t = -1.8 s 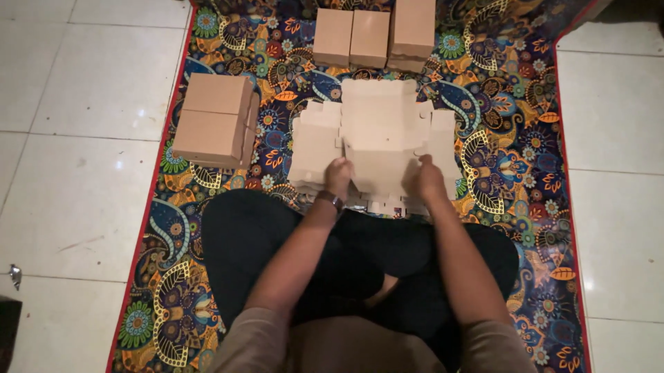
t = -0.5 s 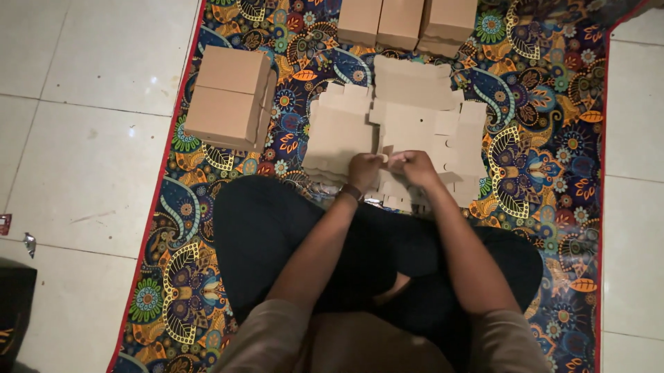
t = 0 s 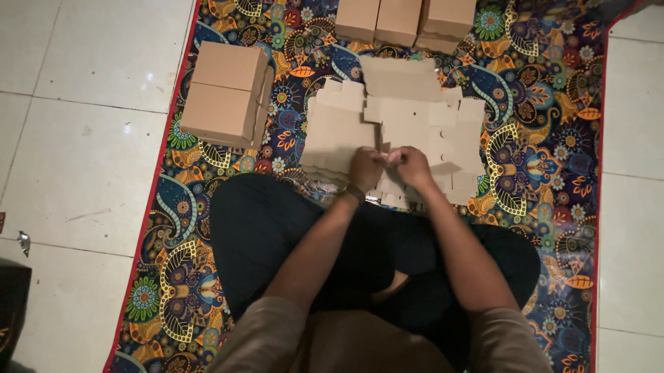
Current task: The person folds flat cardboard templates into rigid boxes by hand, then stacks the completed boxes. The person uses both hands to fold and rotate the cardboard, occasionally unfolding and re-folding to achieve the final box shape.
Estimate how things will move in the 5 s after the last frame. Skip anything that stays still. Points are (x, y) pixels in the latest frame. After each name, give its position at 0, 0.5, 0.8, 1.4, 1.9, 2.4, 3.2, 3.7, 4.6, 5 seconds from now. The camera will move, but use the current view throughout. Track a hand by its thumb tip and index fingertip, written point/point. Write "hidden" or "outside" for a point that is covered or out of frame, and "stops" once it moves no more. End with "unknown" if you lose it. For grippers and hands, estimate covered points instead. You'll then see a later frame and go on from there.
flat die-cut cardboard box template: (407, 120) (403, 124) (402, 126) (403, 126) (403, 124) (403, 126) (401, 124) (389, 124) stops
left hand: (382, 154)/(383, 164) (384, 157)/(375, 158) (384, 159)/(378, 161) (377, 156)/(379, 164) (375, 160)/(377, 166) (377, 161)/(378, 159) (361, 159)/(361, 154) (361, 183)/(357, 167) (344, 170)/(337, 173) (356, 154)/(353, 151)
right hand: (401, 166)/(391, 159) (388, 171)/(381, 169) (383, 173)/(380, 168) (381, 175)/(381, 170) (380, 171)/(379, 169) (381, 174)/(380, 172) (382, 168)/(387, 167) (387, 199)/(381, 172) (405, 190)/(402, 187) (416, 175)/(417, 161)

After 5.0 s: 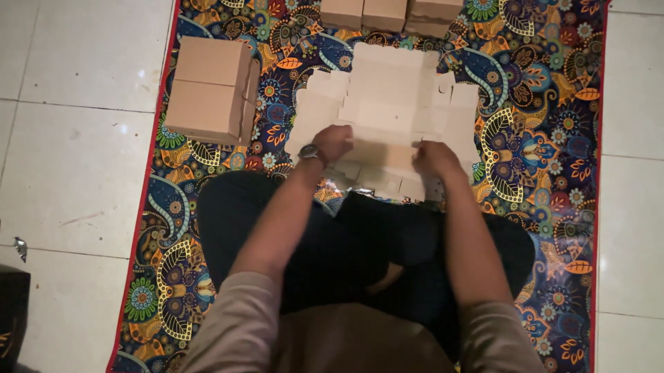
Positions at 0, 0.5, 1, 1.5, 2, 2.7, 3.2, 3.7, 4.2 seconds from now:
flat die-cut cardboard box template: (388, 114) (388, 116) (385, 118) (386, 122) (382, 129) (388, 135) (388, 133) (390, 130) (384, 135)
left hand: (351, 145)/(349, 143) (353, 138)/(356, 135) (348, 156)/(355, 134) (368, 141)/(360, 145) (355, 148)/(359, 116) (379, 175)/(383, 145) (374, 163)/(382, 126) (375, 187)/(380, 153) (371, 184)/(382, 152)
right hand: (414, 164)/(414, 150) (401, 162)/(398, 151) (400, 170)/(395, 154) (411, 153)/(410, 152) (398, 148)/(398, 134) (392, 171)/(398, 139) (398, 160)/(400, 138) (382, 154)/(391, 143) (419, 94)/(416, 92)

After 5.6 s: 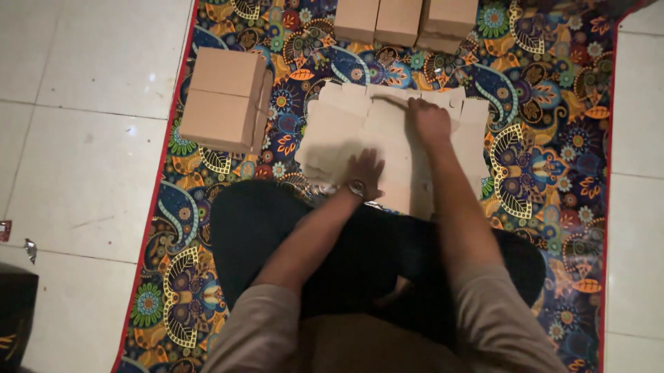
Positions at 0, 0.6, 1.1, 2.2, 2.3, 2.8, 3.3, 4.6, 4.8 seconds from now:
flat die-cut cardboard box template: (398, 153) (398, 147) (398, 154) (395, 171) (398, 162) (399, 177) (382, 170) (391, 164) (403, 144)
left hand: (385, 194)/(382, 162) (383, 190)/(381, 159) (381, 190)/(380, 159) (388, 186)/(380, 163) (392, 182)/(386, 163) (396, 182)/(388, 164) (396, 176)/(378, 175) (402, 184)/(392, 164) (394, 186)/(389, 161)
right hand: (415, 112)/(412, 106) (409, 122)/(401, 106) (414, 124)/(414, 112) (402, 169)/(396, 157) (419, 149)/(408, 136) (408, 168)/(399, 157) (387, 162)/(388, 149) (412, 193)/(398, 160) (466, 101)/(466, 92)

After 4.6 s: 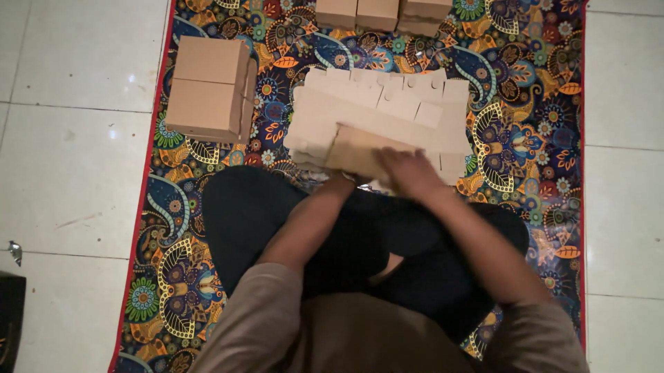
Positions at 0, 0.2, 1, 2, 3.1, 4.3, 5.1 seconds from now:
flat die-cut cardboard box template: (373, 155) (385, 135) (390, 119) (398, 112) (396, 112) (409, 128) (369, 108)
left hand: (386, 175)/(375, 155) (379, 178)/(372, 153) (363, 152)/(360, 150) (380, 152)/(371, 138) (376, 151)/(369, 135) (371, 158)/(367, 148) (386, 160)/(382, 159)
right hand: (395, 182)/(380, 150) (440, 87)/(440, 78) (399, 171)/(399, 156) (388, 153)/(390, 151) (386, 149)/(383, 150) (373, 163)/(374, 153) (400, 150)/(400, 148)

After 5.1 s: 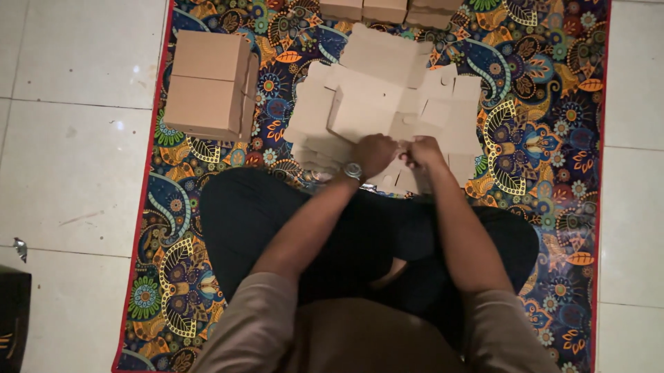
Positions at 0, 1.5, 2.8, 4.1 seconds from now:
left hand: (394, 153)/(390, 152) (377, 131)/(386, 129) (377, 139)/(374, 142) (369, 132)/(371, 126)
right hand: (409, 142)/(410, 141) (391, 136)/(387, 137) (385, 152)/(378, 153) (389, 151)/(391, 146)

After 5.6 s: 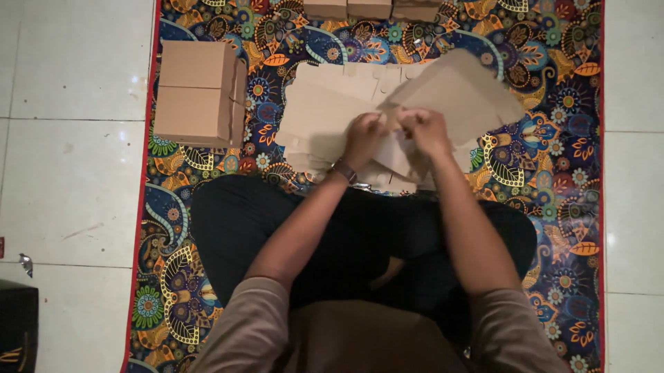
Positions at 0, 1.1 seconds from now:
left hand: (386, 116)/(384, 124) (373, 127)/(376, 132)
right hand: (402, 120)/(400, 118) (386, 133)/(383, 134)

